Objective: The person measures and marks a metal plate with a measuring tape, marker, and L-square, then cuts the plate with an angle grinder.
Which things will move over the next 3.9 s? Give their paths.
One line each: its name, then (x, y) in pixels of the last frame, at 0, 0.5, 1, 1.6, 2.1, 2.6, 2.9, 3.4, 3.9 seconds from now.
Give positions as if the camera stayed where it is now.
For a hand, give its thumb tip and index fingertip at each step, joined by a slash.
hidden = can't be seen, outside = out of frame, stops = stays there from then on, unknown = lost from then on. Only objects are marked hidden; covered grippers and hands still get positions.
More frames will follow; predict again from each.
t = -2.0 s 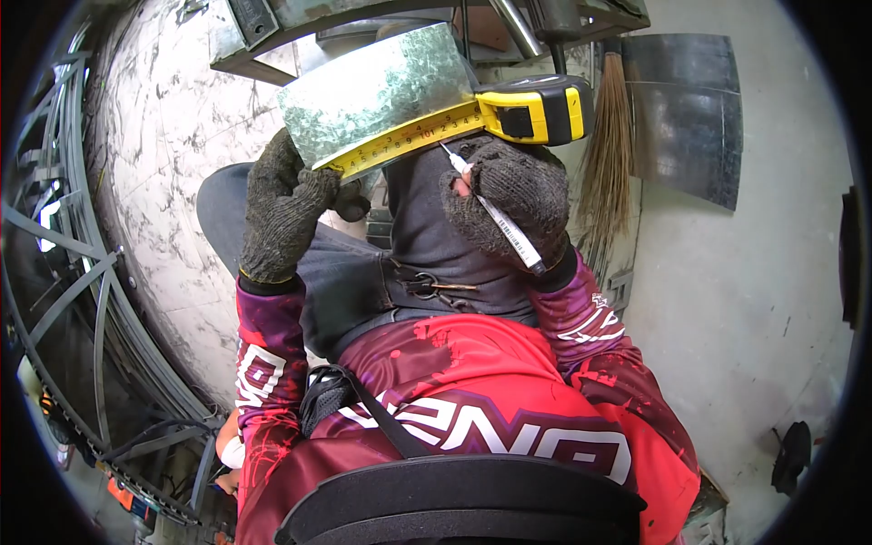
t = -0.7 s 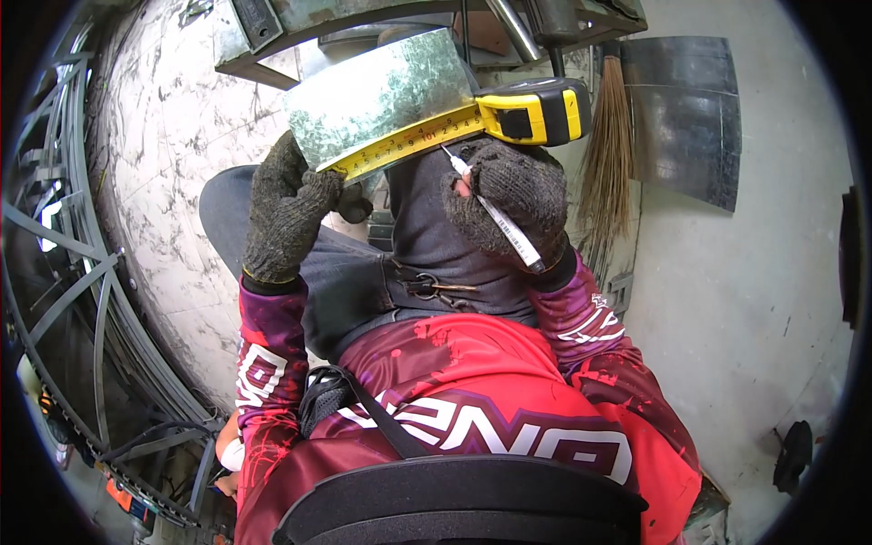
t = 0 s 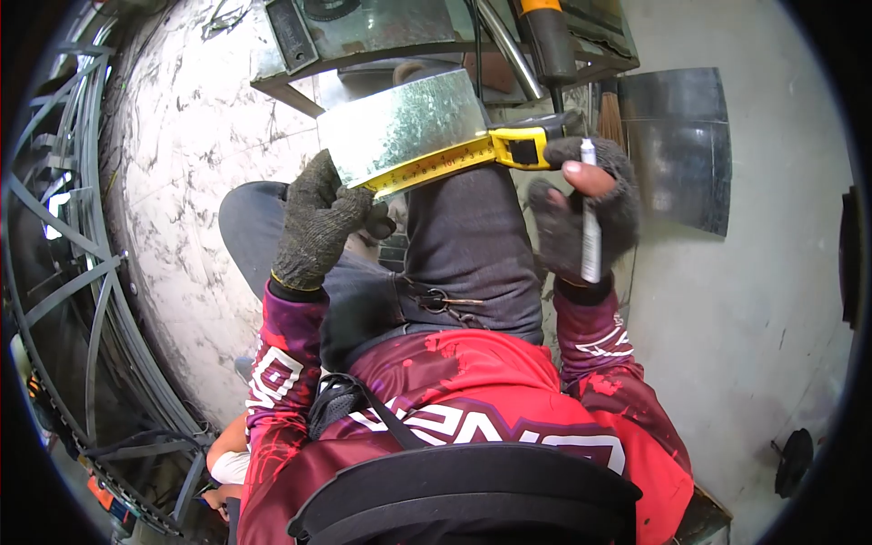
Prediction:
small shiny metal plate: (403, 128) (402, 134) (404, 133) (395, 146) (386, 145) (388, 145) (422, 159) (512, 138) (466, 144)
yellow and black tape measure: (531, 144) (520, 135) (533, 124) (522, 139) (646, 70) (601, 1) (606, 6) stops
white marker: (590, 208) (548, 143) (552, 145) (541, 163) (672, 77) outside (667, 109) (609, 167) (546, 159)
steel L-square with dark handle: (290, 33) (290, 33) (290, 33) (290, 33) (290, 33) (290, 33) (290, 33) (290, 33) (270, 46)
left hand: (366, 185)/(366, 158) (369, 192)/(326, 112) (341, 183)/(370, 159) (355, 197)/(370, 166) (346, 204)/(349, 160) (352, 184)/(319, 143) (374, 194)/(365, 177) (313, 46)/(300, 50) (280, 11)/(272, 8)
right hand: (539, 188)/(561, 166) (506, 131)/(546, 98) (518, 132)/(541, 96) (510, 146)/(532, 114) (637, 49)/(667, 43) outside (651, 64)/(648, 62) (551, 140)/(579, 122) (505, 147)/(528, 124)

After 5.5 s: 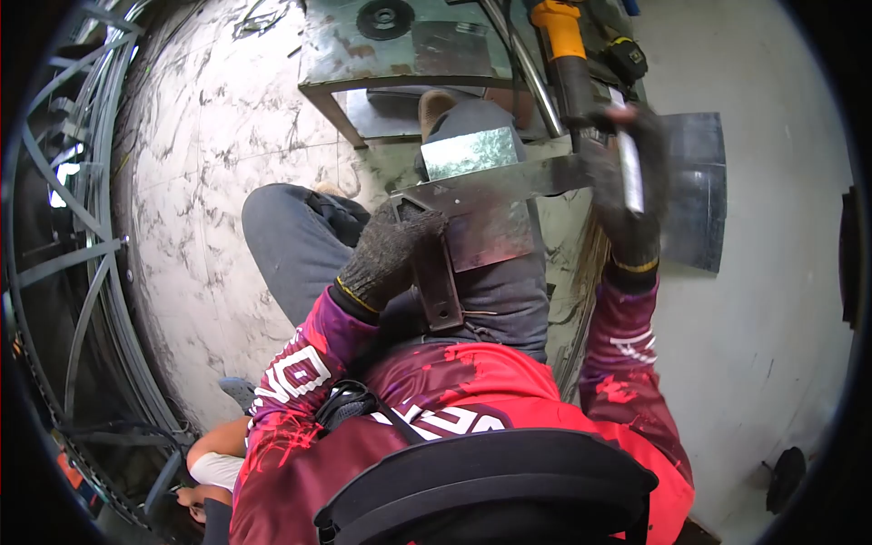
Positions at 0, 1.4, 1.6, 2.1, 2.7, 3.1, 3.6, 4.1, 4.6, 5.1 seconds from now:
white marker: (628, 155) (578, 125) (558, 251) stops
left hand: (442, 237)/(443, 218) (436, 229)/(437, 205) (446, 229)/(450, 205) (444, 191)/(447, 192) (446, 196)/(448, 192) (448, 200)/(450, 195) (447, 199)/(451, 200) (443, 200)/(447, 206) (442, 202)/(446, 197) (441, 194)/(447, 197)
right hand: (596, 147)/(615, 118) (548, 125)/(555, 90) (535, 231)/(553, 211) (528, 231)/(550, 211) (528, 233)/(545, 212) (546, 224)/(544, 202) (544, 226)/(547, 201) (532, 233)/(544, 212) stops

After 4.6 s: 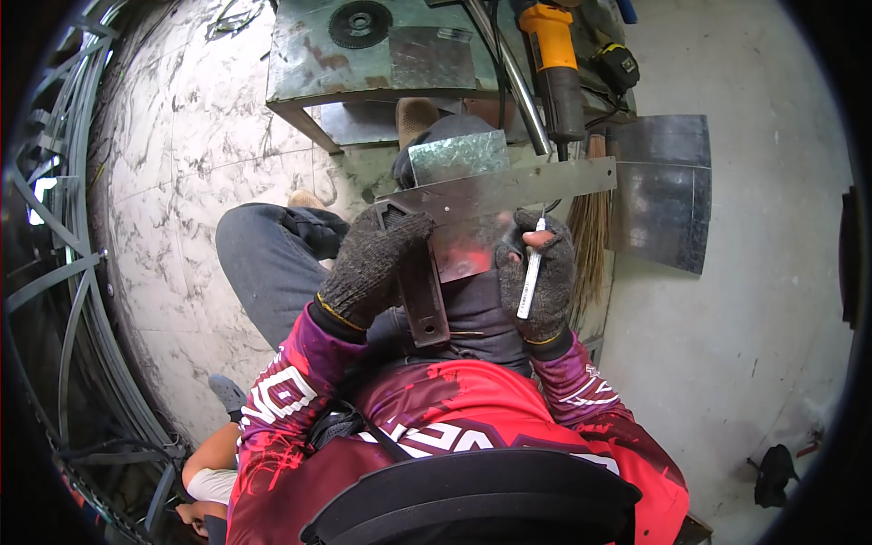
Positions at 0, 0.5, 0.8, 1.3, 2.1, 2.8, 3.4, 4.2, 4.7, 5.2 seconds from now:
left hand: (419, 222)/(423, 215) (418, 216)/(424, 216) (418, 216)/(423, 217) (426, 224)/(429, 218) (429, 219)/(431, 221) (428, 224)/(433, 214) (434, 231)/(435, 216) (436, 254)/(436, 212) (436, 232)/(437, 206) (424, 239)/(426, 210)
right hand: (519, 251)/(525, 229) (517, 253)/(523, 233) (514, 254)/(521, 233) (516, 252)/(524, 233) (512, 253)/(522, 236) (491, 281)/(520, 242) (490, 278)/(519, 242) (488, 273)/(517, 239) stops

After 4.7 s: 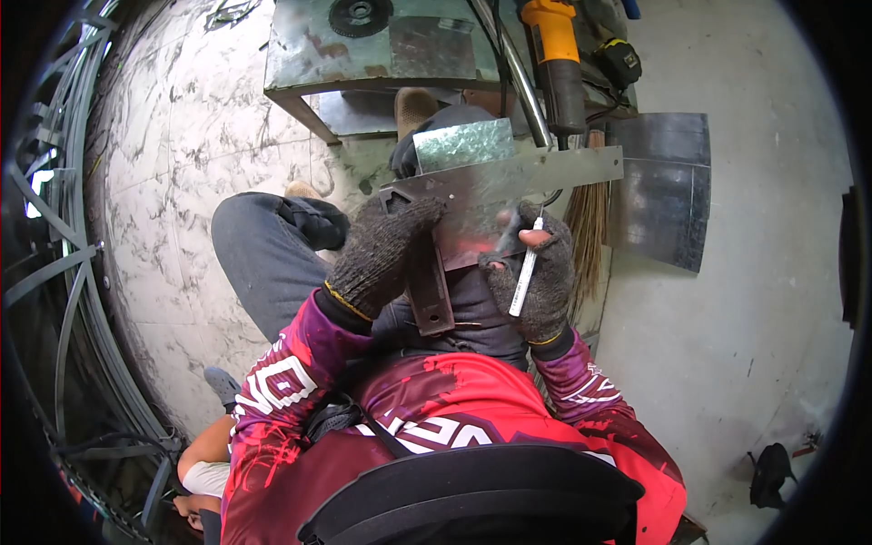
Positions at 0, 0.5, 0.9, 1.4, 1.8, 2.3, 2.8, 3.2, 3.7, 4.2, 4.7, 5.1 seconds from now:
small shiny metal plate: (471, 204) (470, 202) (471, 201) (474, 199) (467, 202) (460, 188) (461, 201) (460, 202) (469, 204) (475, 203) (481, 203) (483, 203)
white marker: (527, 266) (527, 261) (525, 263) (525, 265) (641, 219) (587, 205) (535, 250) (527, 263) (572, 123) (530, 101) (541, 103) (543, 103)
left hand: (436, 221)/(437, 196) (423, 229)/(426, 199) (427, 238)/(439, 197) (419, 228)/(443, 192) (423, 222)/(431, 198) (415, 222)/(433, 192) (417, 213)/(420, 192) (421, 215)/(425, 193) (429, 219)/(435, 197) (439, 208)/(437, 206) (445, 207)/(443, 200) (447, 199)/(447, 197)
right hand: (496, 259)/(519, 228) (490, 260)/(519, 227) (496, 257)/(523, 230) (494, 258)/(524, 232) (605, 190)/(621, 170) (554, 175)/(579, 155) (513, 231)/(533, 216) (507, 241)/(522, 228) (540, 123)/(550, 89) (501, 129)/(488, 94) (504, 127)/(495, 91) (504, 129)/(498, 98)

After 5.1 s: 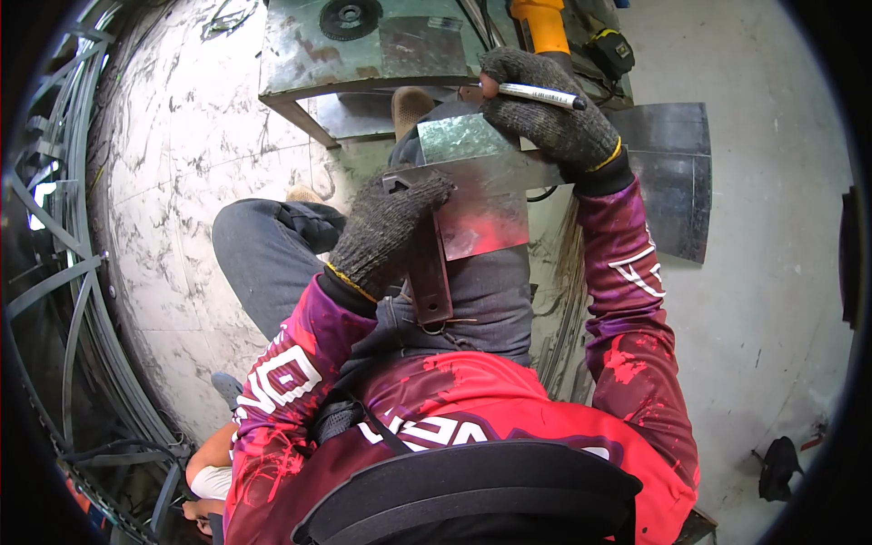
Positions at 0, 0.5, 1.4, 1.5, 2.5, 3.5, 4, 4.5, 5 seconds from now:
small shiny metal plate: (476, 195) (476, 197) (466, 175) (459, 170) (466, 181) stops
white marker: (529, 93) (530, 101) (564, 238) (562, 237) (542, 250) stops
left hand: (440, 192)/(440, 191) (432, 208)/(443, 185) (417, 189)/(420, 175) (401, 176)/(412, 169) (424, 209)/(429, 179) (435, 196)/(439, 180) (427, 204)/(434, 183) (429, 193)/(431, 178) (432, 195)/(432, 174)
right hand: (492, 121)/(485, 90) (500, 125)/(500, 107) (524, 219)/(554, 200) (521, 218)/(550, 198) (508, 229)/(532, 217) stops

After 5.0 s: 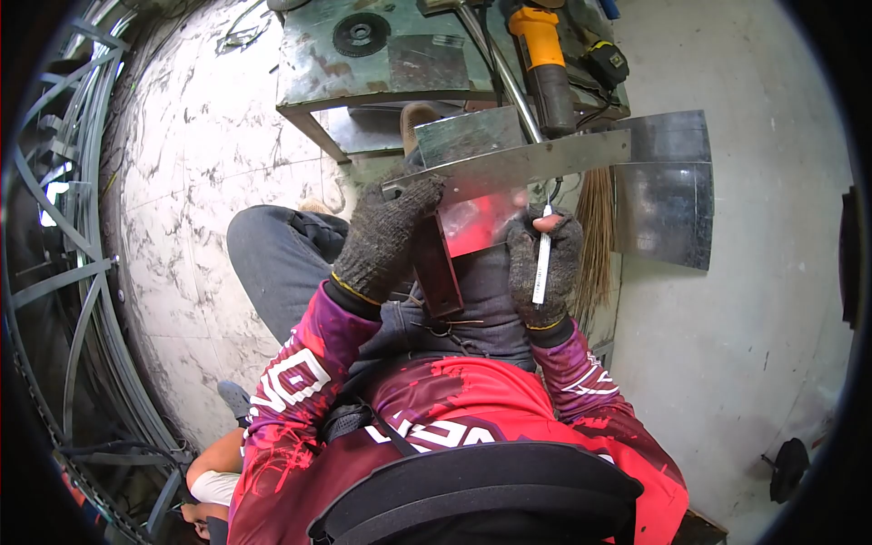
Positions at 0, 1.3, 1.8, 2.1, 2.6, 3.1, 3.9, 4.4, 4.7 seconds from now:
small shiny metal plate: (476, 192) (474, 193) (473, 193) (470, 193) (471, 195) (475, 215) stops
white marker: (544, 253) (540, 254) (540, 253) (537, 251) (538, 252) (537, 275) stops
left hand: (439, 200)/(440, 181) (433, 209)/(441, 185) (432, 212)/(440, 187) (430, 215)/(437, 187) (429, 216)/(438, 188) (428, 225)/(443, 204) (436, 211)/(445, 204) stops
right hand: (516, 236)/(535, 221) (515, 235)/(531, 225) (526, 231)/(531, 226) (516, 237)/(529, 221) (517, 237)/(529, 223) (515, 261)/(530, 242) stops

